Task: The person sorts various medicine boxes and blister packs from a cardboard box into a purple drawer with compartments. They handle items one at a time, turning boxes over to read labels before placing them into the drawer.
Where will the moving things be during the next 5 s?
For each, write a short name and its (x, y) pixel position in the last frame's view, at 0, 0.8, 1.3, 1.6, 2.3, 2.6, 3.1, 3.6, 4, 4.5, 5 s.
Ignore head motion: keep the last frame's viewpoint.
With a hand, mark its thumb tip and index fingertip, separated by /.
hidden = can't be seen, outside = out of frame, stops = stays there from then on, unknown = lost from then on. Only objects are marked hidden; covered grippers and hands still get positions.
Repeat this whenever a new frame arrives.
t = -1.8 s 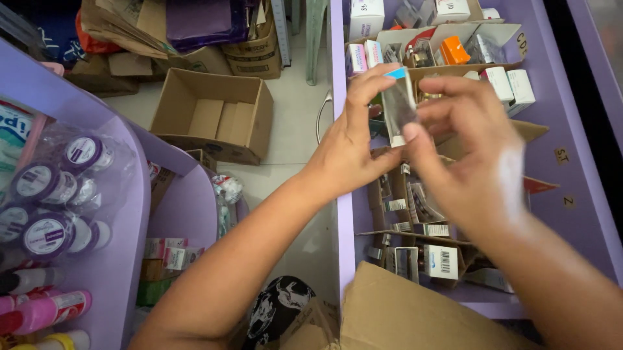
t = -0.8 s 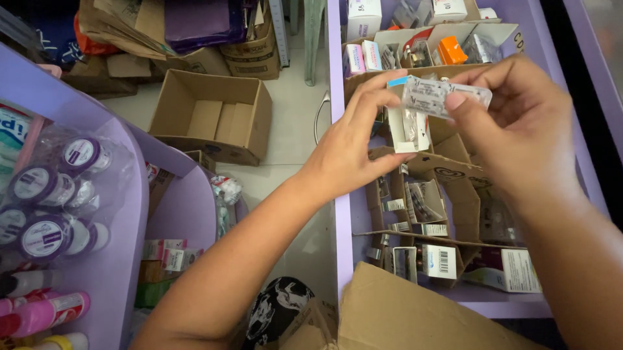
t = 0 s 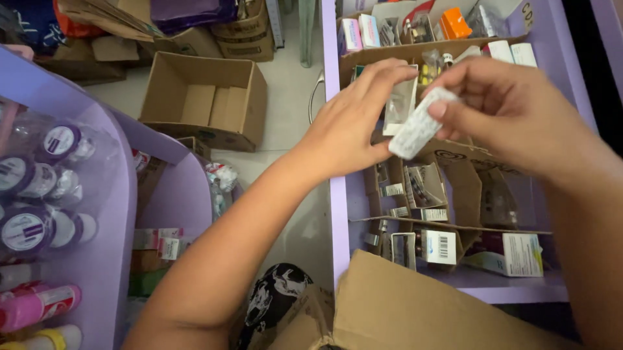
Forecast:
open white medicine box with red check mark: (399, 105) (391, 100) (396, 104) (443, 114) outside outside outside outside outside outside outside
small silver blister pack: (422, 123) (379, 191) (379, 190) (401, 206) outside outside outside stops
left hand: (392, 144)/(412, 71) (363, 139)/(376, 121) (374, 145)/(383, 123) (401, 171)/(420, 144) outside outside outside outside outside outside outside
right hand: (437, 113)/(429, 99) (394, 177)/(382, 167) (393, 186)/(384, 174) (417, 212)/(401, 191) outside outside outside outside outside outside outside

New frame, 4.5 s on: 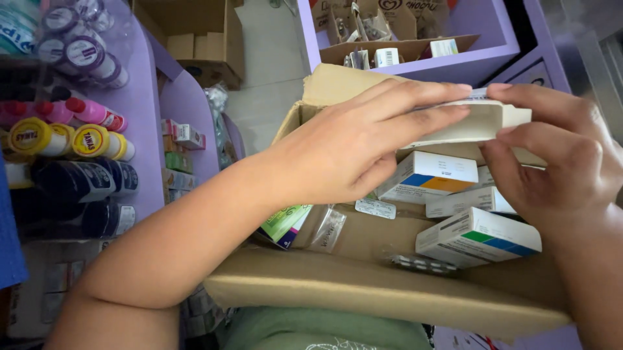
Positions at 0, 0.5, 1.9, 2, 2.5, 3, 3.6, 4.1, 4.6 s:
open white medicine box with red check mark: (472, 122) (475, 122) (485, 85) (491, 63) outside outside outside outside outside
left hand: (380, 152)/(459, 113) (388, 150)/(464, 112) (412, 102)/(437, 50) (408, 89)/(428, 22) outside outside outside outside outside
right hand: (477, 129)/(518, 124) (483, 127)/(520, 124) (497, 114)/(537, 92) (505, 101)/(555, 63) outside outside outside outside outside

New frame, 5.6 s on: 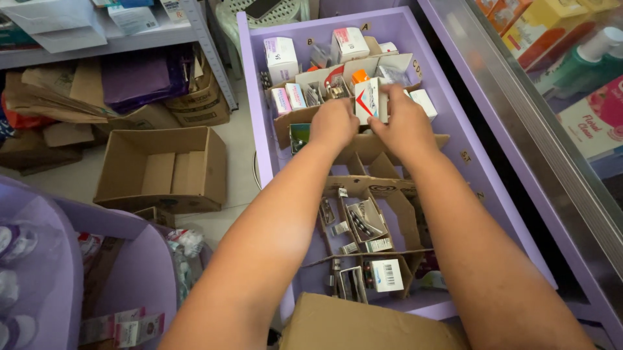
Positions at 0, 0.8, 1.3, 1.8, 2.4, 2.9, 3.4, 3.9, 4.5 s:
open white medicine box with red check mark: (368, 101) (358, 113) (349, 123) hidden hidden hidden hidden hidden hidden
yellow capsule blister pack in clear wrap: hidden (337, 106) (342, 94) (335, 98) (337, 114) (336, 114) (337, 115) (348, 112) (346, 109)
left hand: (353, 118)/(350, 114) (326, 81)/(321, 75) (337, 93)/(330, 90) (332, 92)/(321, 99) (327, 70)/(320, 95) (321, 113)/(325, 115) (323, 122)/(322, 124) (316, 137)/(315, 127) (324, 135)/(320, 131)
right hand: (371, 121)/(383, 91) (360, 131)/(370, 120) (356, 127)/(364, 125) (337, 123)/(343, 98) (337, 118)/(355, 107) (344, 118)/(362, 107) (343, 123)/(361, 114) (362, 110)/(379, 109) (358, 109)/(375, 109)

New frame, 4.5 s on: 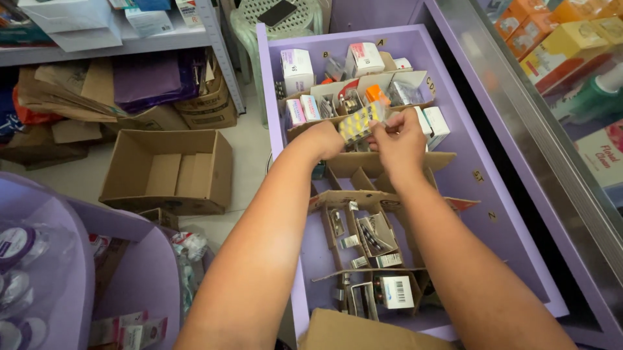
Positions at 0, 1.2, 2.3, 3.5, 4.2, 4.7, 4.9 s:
yellow capsule blister pack in clear wrap: (361, 122) (349, 123) (345, 133) (339, 142) (336, 137) stops
left hand: (337, 146)/(333, 142) (327, 147)/(324, 142) (322, 157)/(321, 153) (323, 142)/(316, 131) (319, 131)/(317, 132) (322, 138)/(317, 135) (321, 137)/(315, 134)
right hand: (373, 122)/(391, 123) (357, 130)/(373, 129) (348, 148)/(362, 144) (340, 157)/(347, 160) (320, 167)/(327, 161) (328, 162)/(334, 159) (350, 156)/(353, 154)

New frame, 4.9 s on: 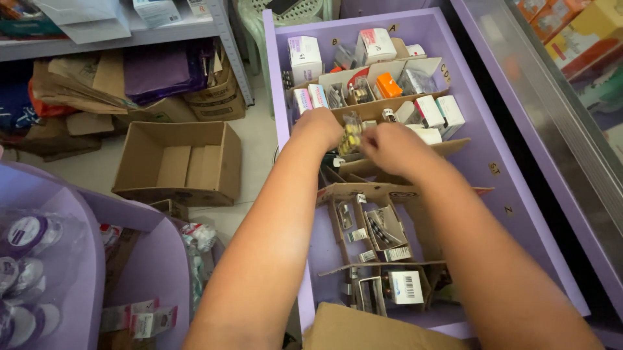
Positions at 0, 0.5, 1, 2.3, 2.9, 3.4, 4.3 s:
open green medicine box: (325, 161) (325, 161) (325, 161) (311, 169) (314, 159) (317, 156) (321, 144)
silver blister strip with dark pills: hidden (355, 159) (353, 159) (319, 160) (317, 162) (319, 175) hidden
left hand: (332, 129)/(326, 127) (346, 152)/(344, 149) (340, 109)/(346, 107) (295, 158)/(318, 133) (291, 152)/(308, 142) (293, 156)/(309, 148) (314, 160)/(306, 161)
right hand: (363, 149)/(365, 147) (365, 159)/(367, 155) (373, 145)/(377, 146) (326, 173)/(331, 166) (321, 183)/(323, 181) (326, 177)/(327, 175) (341, 181)/(346, 182)

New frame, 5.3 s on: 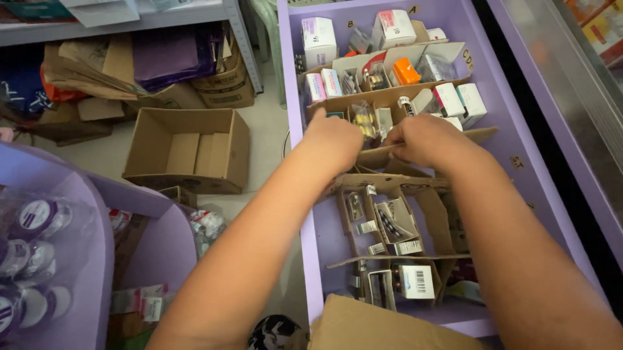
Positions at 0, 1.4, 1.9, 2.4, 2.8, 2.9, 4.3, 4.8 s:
brown cardboard divider with cross flaps: (389, 156) (428, 148) (425, 147) (434, 145) stops
left hand: (343, 148)/(344, 148) (353, 184)/(376, 162) (347, 177)/(361, 166) (382, 172)/(389, 164) (387, 192)/(396, 187) (388, 192)/(396, 187) (386, 191)/(398, 185) (394, 179)/(384, 178)
right hand: (395, 156)/(389, 147) (427, 179)/(414, 170) (435, 175)/(422, 163) (453, 154)/(447, 155) (468, 171)/(476, 163) (465, 171)/(472, 163) (455, 163)/(448, 161) (464, 155)/(466, 150)

